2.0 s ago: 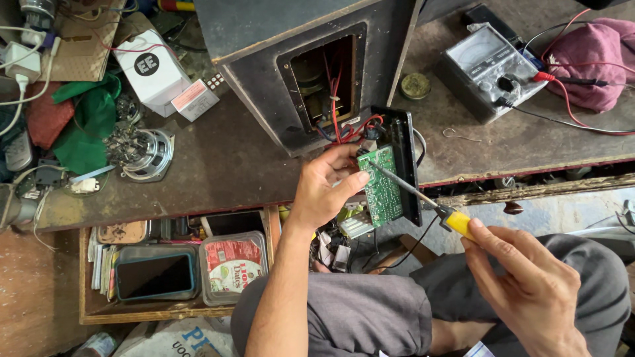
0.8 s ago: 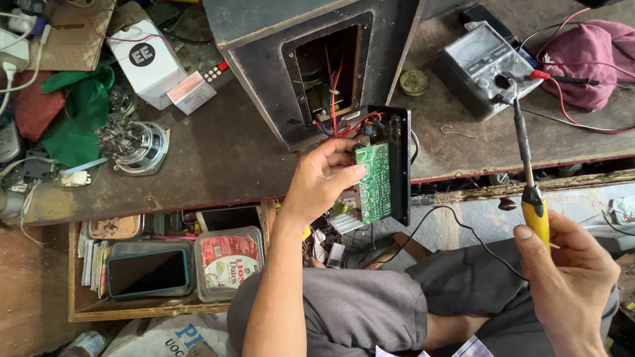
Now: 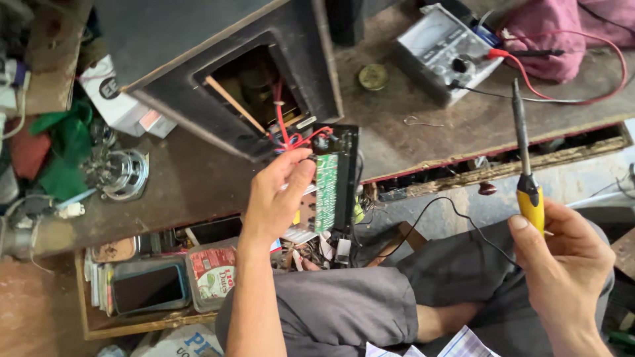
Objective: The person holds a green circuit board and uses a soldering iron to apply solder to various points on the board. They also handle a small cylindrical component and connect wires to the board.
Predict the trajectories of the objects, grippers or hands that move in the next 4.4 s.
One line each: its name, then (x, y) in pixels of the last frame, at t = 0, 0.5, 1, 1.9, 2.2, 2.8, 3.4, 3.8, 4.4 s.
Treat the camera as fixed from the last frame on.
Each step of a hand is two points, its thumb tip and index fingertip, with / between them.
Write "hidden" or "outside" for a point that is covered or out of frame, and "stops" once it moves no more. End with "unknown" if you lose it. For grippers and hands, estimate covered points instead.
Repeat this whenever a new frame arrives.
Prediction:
yellow-handled soldering iron: (527, 181) (528, 200) (523, 207) (385, 188) (352, 185) (421, 158) (397, 115) (408, 113) (390, 208)
green circuit board with black panel: (327, 191) (322, 187) (322, 187) (322, 187) (320, 189) (345, 169) (337, 147) stops
thin piece of solder wire: (422, 122) (422, 122) (391, 123) hidden hidden (329, 168) (316, 164) (311, 162) (303, 161)
left hand: (313, 162)/(313, 150) (404, 143)/(397, 127) (377, 125)/(367, 120) (303, 215)/(298, 205) (294, 206)/(289, 197) (312, 175)/(305, 171) (308, 177)/(303, 175) (303, 174)/(298, 170) (298, 175)/(293, 175)
right hand: (517, 222)/(529, 199) (517, 238)/(525, 215) (516, 243)/(522, 221) (358, 219)/(370, 217) (325, 216)/(342, 212) (368, 195)/(399, 185) (360, 151)/(386, 138) (372, 152)/(396, 139) (408, 237)/(415, 206)

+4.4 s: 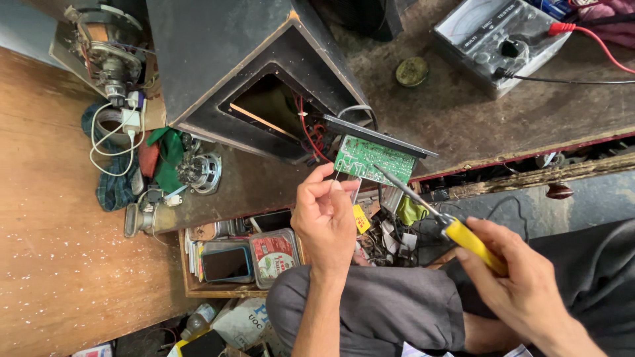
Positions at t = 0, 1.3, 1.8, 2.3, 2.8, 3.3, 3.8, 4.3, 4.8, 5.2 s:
yellow-handled soldering iron: (444, 220) (448, 206) (454, 185) (428, 206) (415, 206) (412, 207) (411, 206) (418, 205) (412, 205) (411, 206)
green circuit board with black panel: (375, 161) (375, 165) (379, 150) (383, 150) (381, 153) stops
thin piece of solder wire: (337, 176) (348, 178) (351, 169) (347, 163) (344, 163) (343, 164) (340, 150) (343, 163) stops
left hand: (339, 185)/(334, 185) (344, 189)/(338, 189) (349, 178)/(341, 176) (348, 174)/(340, 168) (346, 173)/(338, 173) (346, 173)/(337, 173) (331, 167)/(326, 168) (340, 173)/(333, 173) stops
right hand: (464, 255)/(476, 221) (472, 239)/(478, 215) (481, 218)/(484, 191) (449, 240)/(459, 214) (437, 239)/(443, 213) (435, 241)/(441, 213) (436, 240)/(441, 212) (441, 238)/(446, 210) (436, 238)/(441, 212) (434, 238)/(438, 211)

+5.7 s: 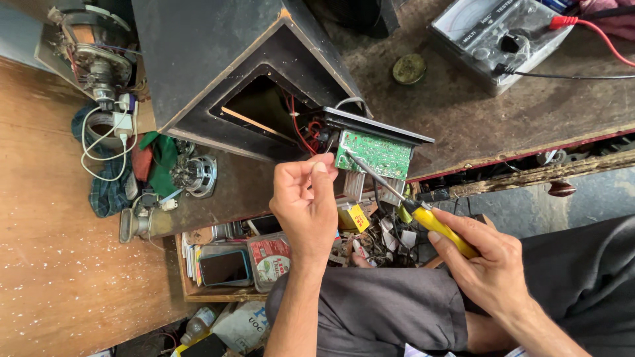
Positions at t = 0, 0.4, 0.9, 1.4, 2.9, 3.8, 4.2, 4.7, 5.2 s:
yellow-handled soldering iron: (410, 205) (408, 205) (408, 205) (436, 156) (628, 193) hidden hidden hidden hidden
green circuit board with black panel: (374, 154) (374, 154) (374, 154) (377, 152) (379, 155) (378, 151) (348, 152) stops
thin piece of solder wire: (329, 149) (330, 149) (333, 149) hidden (444, 115) stops
left hand: (321, 165)/(318, 166) (321, 166)/(318, 165) (324, 168)/(319, 167) (343, 174)/(338, 168) (340, 167)/(325, 154) (342, 166)/(328, 154) (313, 166)/(304, 158) (315, 158)/(308, 152) (317, 164)/(309, 159)
right hand: (433, 237)/(437, 210) (432, 236)/(437, 210) (431, 238)/(437, 211) (419, 205)/(432, 181) (601, 218)/(591, 204) (496, 142)/(505, 136) (630, 306)/(600, 268) outside outside

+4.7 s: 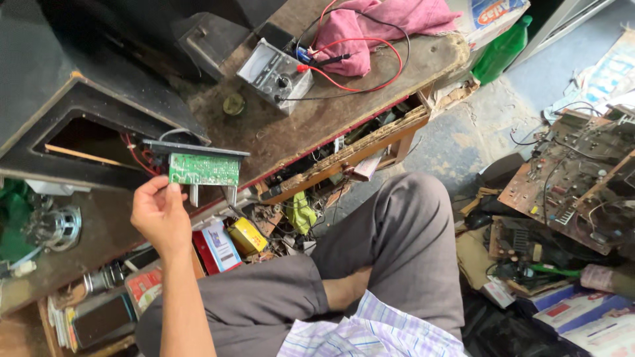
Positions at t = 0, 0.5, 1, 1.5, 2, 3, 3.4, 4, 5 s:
yellow-handled soldering iron: hidden hidden hidden hidden hidden (401, 178) (368, 147) (257, 97) (282, 196)
green circuit board with black panel: (204, 169) (206, 171) (216, 175) (221, 175) (212, 171) (206, 153) (229, 152) (221, 159) (227, 164)
left hand: (173, 183)/(166, 180) (177, 188)/(168, 185) (187, 189)/(179, 184) (189, 190)/(166, 179) (180, 188)/(167, 184) (176, 169)/(158, 162) (196, 170)/(187, 164) (187, 177)/(184, 161) (175, 172)/(192, 160)
right hand: (465, 210)/(461, 189) (477, 227)/(471, 208) (464, 231)/(460, 218) (374, 189)/(374, 181) (346, 161)/(350, 154) (398, 190)/(386, 196) (363, 178)/(360, 180) (265, 107)/(273, 89) (297, 218)/(298, 198)

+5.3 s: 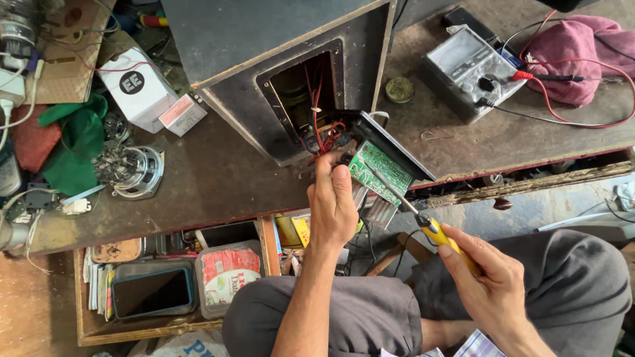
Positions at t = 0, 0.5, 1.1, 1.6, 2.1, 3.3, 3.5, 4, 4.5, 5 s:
yellow-handled soldering iron: (422, 220) (416, 219) (411, 218) (416, 214) (426, 217) (429, 217) (428, 216) (416, 211) (451, 175) (442, 202)
right hand: (444, 250)/(447, 227) (438, 250)/(442, 226) (431, 242)/(430, 223) (435, 242)/(439, 219) (446, 245)/(451, 223) (448, 252)/(451, 228) (447, 251)/(448, 226) (438, 240)/(439, 218) (493, 197)/(487, 175) (468, 222)/(468, 200)

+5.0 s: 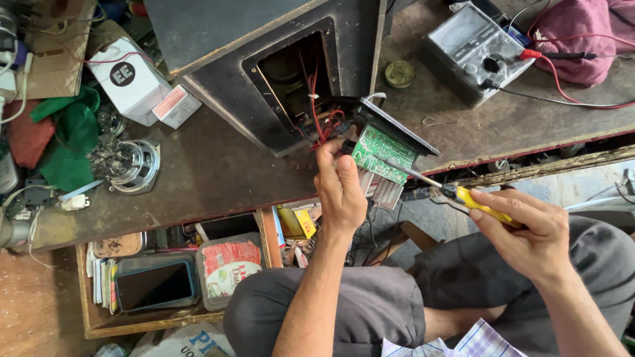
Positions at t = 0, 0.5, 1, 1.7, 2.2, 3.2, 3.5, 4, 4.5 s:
yellow-handled soldering iron: (447, 190) (436, 189) (428, 192) (438, 200) (436, 203) (440, 201) (435, 205) (431, 207) (422, 212)
right hand: (475, 211)/(475, 189) (464, 207)/(460, 186) (459, 206)/(448, 193) (467, 227)/(466, 202) (464, 232)/(464, 212) (464, 227)/(470, 210) (462, 228)/(464, 208) (458, 229)/(458, 211) (450, 234)/(439, 220)

